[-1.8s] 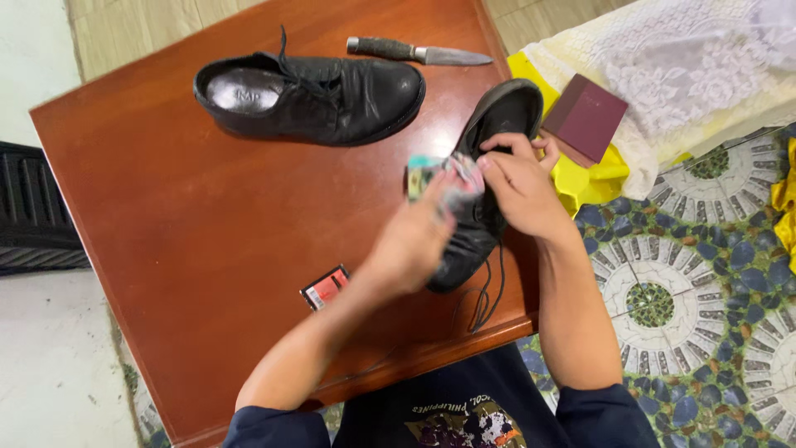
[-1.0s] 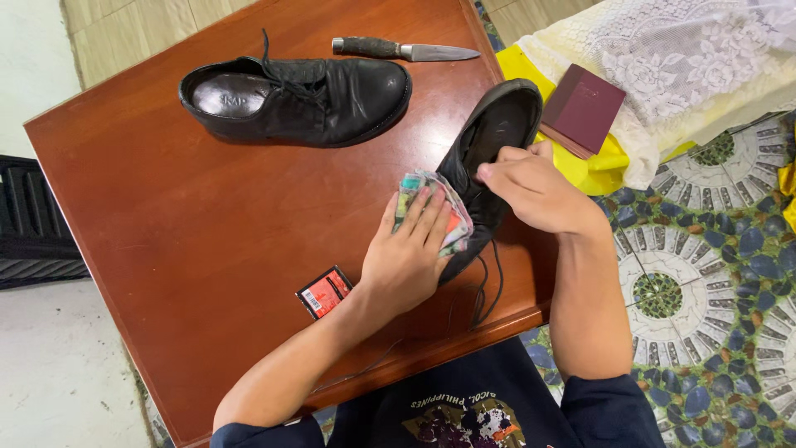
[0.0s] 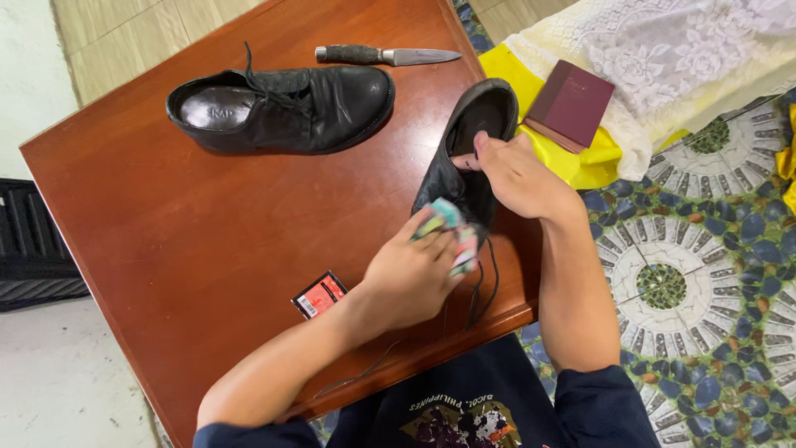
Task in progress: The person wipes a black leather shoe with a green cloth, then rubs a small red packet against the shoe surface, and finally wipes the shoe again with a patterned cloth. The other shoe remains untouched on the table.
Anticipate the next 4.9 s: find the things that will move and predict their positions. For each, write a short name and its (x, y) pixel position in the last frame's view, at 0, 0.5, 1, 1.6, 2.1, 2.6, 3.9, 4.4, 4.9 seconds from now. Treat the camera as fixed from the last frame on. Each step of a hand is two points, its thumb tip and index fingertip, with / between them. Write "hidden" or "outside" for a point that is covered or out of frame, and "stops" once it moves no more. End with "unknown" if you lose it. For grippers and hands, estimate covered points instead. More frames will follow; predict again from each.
black leather shoe: (463, 182) (464, 175) (472, 184) (448, 208) (448, 208) (448, 208) (448, 208) (448, 208) (469, 205)
folded floral patterned cloth: (446, 236) (476, 198) (436, 237) (405, 233) (352, 231) (352, 220) (395, 219) (389, 220) (427, 181)
left hand: (462, 278)/(454, 240) (493, 237)/(482, 195) (433, 279)/(438, 245) (377, 246)/(400, 232) (288, 230)/(342, 197) (306, 249)/(341, 207) (393, 259)/(405, 234) (386, 261)/(402, 226) (430, 216)/(433, 190)
right hand: (479, 140)/(462, 164) (503, 126)/(456, 139) (548, 115)/(462, 129) (546, 203)/(446, 148) (573, 184)/(467, 134) (586, 182)/(492, 135) (462, 318)/(457, 260) (498, 266)/(516, 200) (482, 227)/(510, 166)

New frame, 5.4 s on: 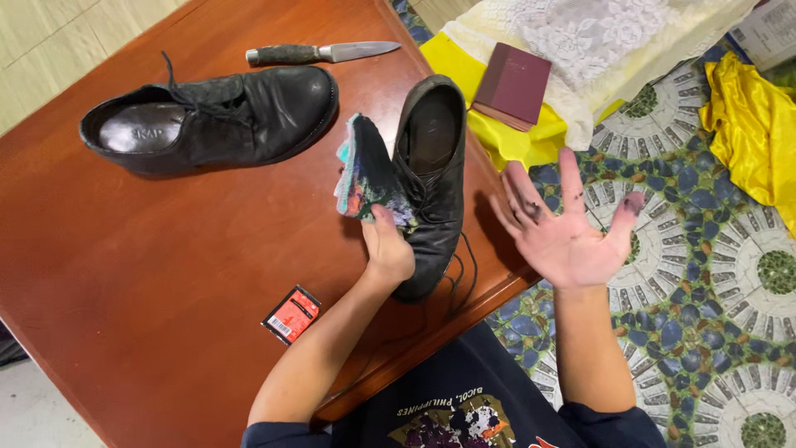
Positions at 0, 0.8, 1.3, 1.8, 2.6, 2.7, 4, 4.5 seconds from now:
black leather shoe: (429, 187) (429, 187) (429, 187) (429, 187) (429, 187) (429, 187) (428, 220) (433, 213)
folded floral patterned cloth: (369, 174) (383, 182) (380, 182) (381, 189) (386, 183) (385, 185) (359, 191) (322, 198)
left hand: (379, 206)/(380, 177) (400, 224)/(395, 204) (393, 220)/(397, 191) (394, 224)/(394, 184) (400, 222)/(391, 192) (403, 224)/(393, 196) (334, 211)/(356, 183) (274, 229)/(283, 190)
right hand: (638, 194)/(563, 150) (575, 194)/(518, 145) (593, 187)/(537, 137) (470, 172)/(512, 117) (584, 181)/(525, 120) (544, 186)/(512, 118) (464, 200)/(457, 182) (464, 190)/(463, 185)

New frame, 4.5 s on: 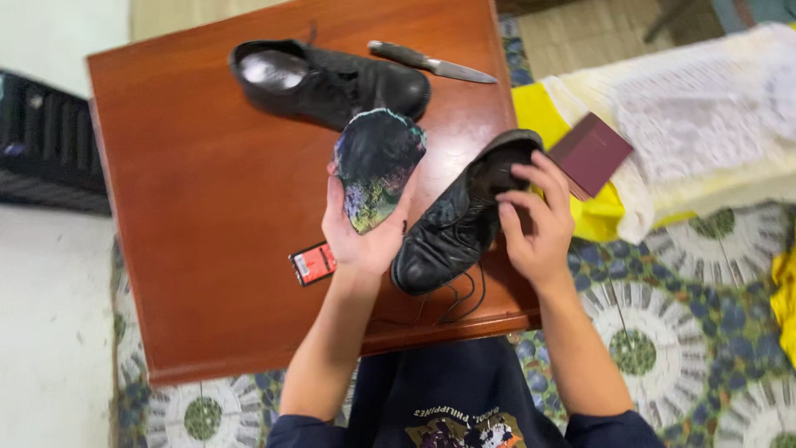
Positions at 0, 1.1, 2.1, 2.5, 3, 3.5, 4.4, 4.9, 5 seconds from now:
black leather shoe: (465, 212) (469, 234) (420, 225) (410, 223) (398, 222) (445, 199) (454, 181) (455, 170) (455, 181)
folded floral patterned cloth: (378, 164) (369, 223) (365, 196) (364, 210) (374, 284) (337, 257) (436, 203) (320, 187) (291, 197)
left hand: (330, 173)/(350, 146) (320, 245)/(340, 202) (365, 235)/(365, 201) (365, 243)/(368, 214) (350, 328)/(354, 275) (282, 283)/(298, 238) (421, 241)/(411, 197) (318, 228)/(312, 180) (276, 243)/(277, 192)
right hand: (500, 205)/(501, 201) (533, 212)/(525, 208) (460, 283)/(455, 267) (446, 297)/(440, 282) (449, 292)/(443, 281) (503, 247)/(497, 237) (501, 247)/(488, 232) (508, 230)/(494, 217) (520, 224)/(504, 213)

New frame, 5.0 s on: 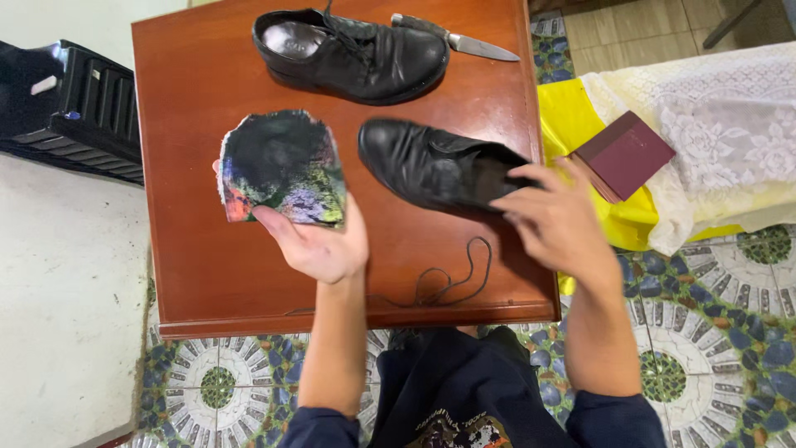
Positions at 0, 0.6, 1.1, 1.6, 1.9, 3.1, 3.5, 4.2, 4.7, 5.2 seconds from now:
black leather shoe: (450, 167) (448, 198) (470, 207) (491, 196) (492, 208) (495, 214) (500, 216) (484, 212) (498, 212) (484, 208)
folded floral patterned cloth: (282, 167) (365, 146) (405, 182) (446, 217) (452, 219) (440, 236) (459, 216) (396, 225) (445, 218) (402, 228)
left hand: (263, 210)/(269, 161) (326, 156)/(358, 150) (384, 187)/(397, 192) (445, 258)/(457, 220) (454, 236)/(457, 195) (451, 274)/(463, 250) (466, 258)/(475, 219) (405, 240)/(418, 210) (470, 257)/(471, 225) (395, 231)/(412, 212)
right hand: (515, 217)/(499, 205) (467, 180)/(472, 177) (484, 168)/(484, 173) (486, 182)/(487, 181) (488, 186)/(484, 192) (475, 163)/(478, 186) (485, 156)/(478, 193) (492, 153)/(485, 191) (485, 178)/(483, 180) (496, 159)/(493, 190)

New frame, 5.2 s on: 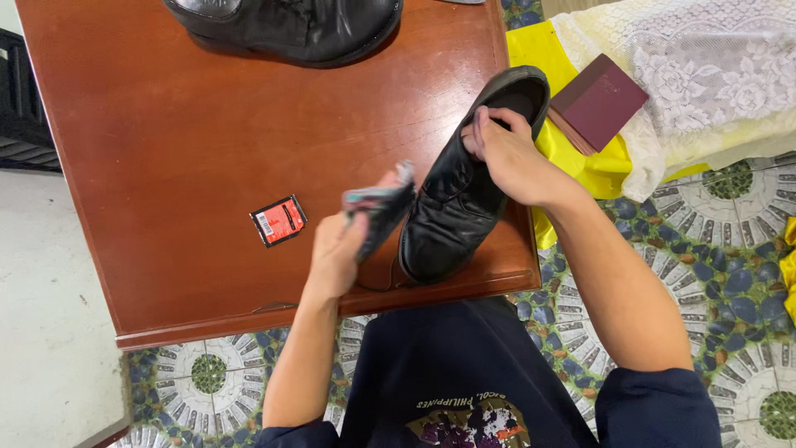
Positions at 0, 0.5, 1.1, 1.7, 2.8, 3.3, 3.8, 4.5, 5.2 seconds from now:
black leather shoe: (470, 177) (486, 187) (476, 187) (479, 177) (473, 171) (478, 172) (478, 174) (478, 180) (488, 182)
folded floral patterned cloth: (382, 209) (439, 202) (407, 180) (424, 183) (423, 174) (431, 176) (427, 177) (391, 161) (450, 183)
left hand: (374, 213)/(392, 190) (436, 222)/(440, 195) (382, 167)/(409, 161) (396, 208)/(419, 187) (411, 198)/(424, 175) (422, 203)/(432, 182) (425, 204)/(432, 182) (369, 157)/(384, 147) (431, 221)/(448, 190)
right hand: (480, 121)/(480, 155) (483, 175)/(474, 174) (466, 200)/(476, 150) (462, 181)/(491, 138) (450, 176)/(481, 138) (450, 183)/(480, 140) (448, 181)/(485, 141) (448, 201)/(483, 153) (460, 208)/(486, 177)

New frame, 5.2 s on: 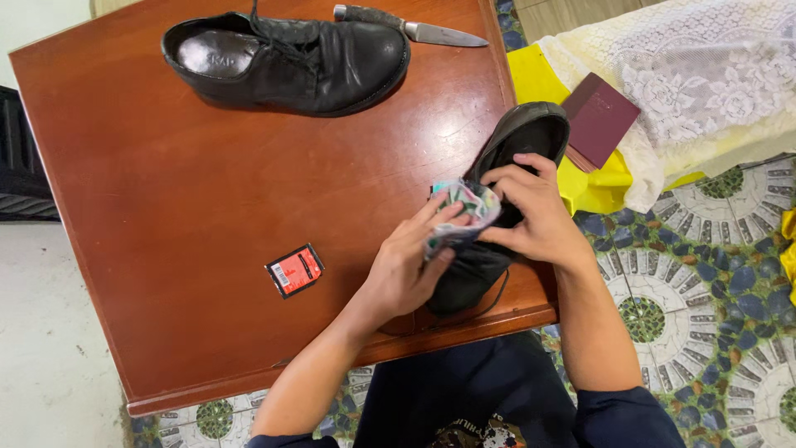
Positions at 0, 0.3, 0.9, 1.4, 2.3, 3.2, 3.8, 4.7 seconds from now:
black leather shoe: (498, 209) (495, 210) (488, 212) (499, 214) (486, 215) (480, 224) (491, 227) (476, 215)
folded floral patterned cloth: (461, 214) (463, 215) (391, 190) (459, 208) (452, 198) (390, 207) (462, 229) (404, 222)
left hand: (446, 252)/(461, 221) (461, 248)/(468, 218) (394, 213)/(398, 184) (458, 238)/(468, 216) (437, 231)/(445, 199) (359, 213)/(381, 187) (459, 273)/(477, 237) (382, 238)/(407, 221)
right hand: (472, 235)/(495, 204) (476, 230)/(485, 203) (473, 240)/(489, 204) (473, 237)/(482, 209) (475, 235)/(482, 202) (477, 241)/(483, 213) (479, 247)/(472, 217) (481, 243)/(492, 222)

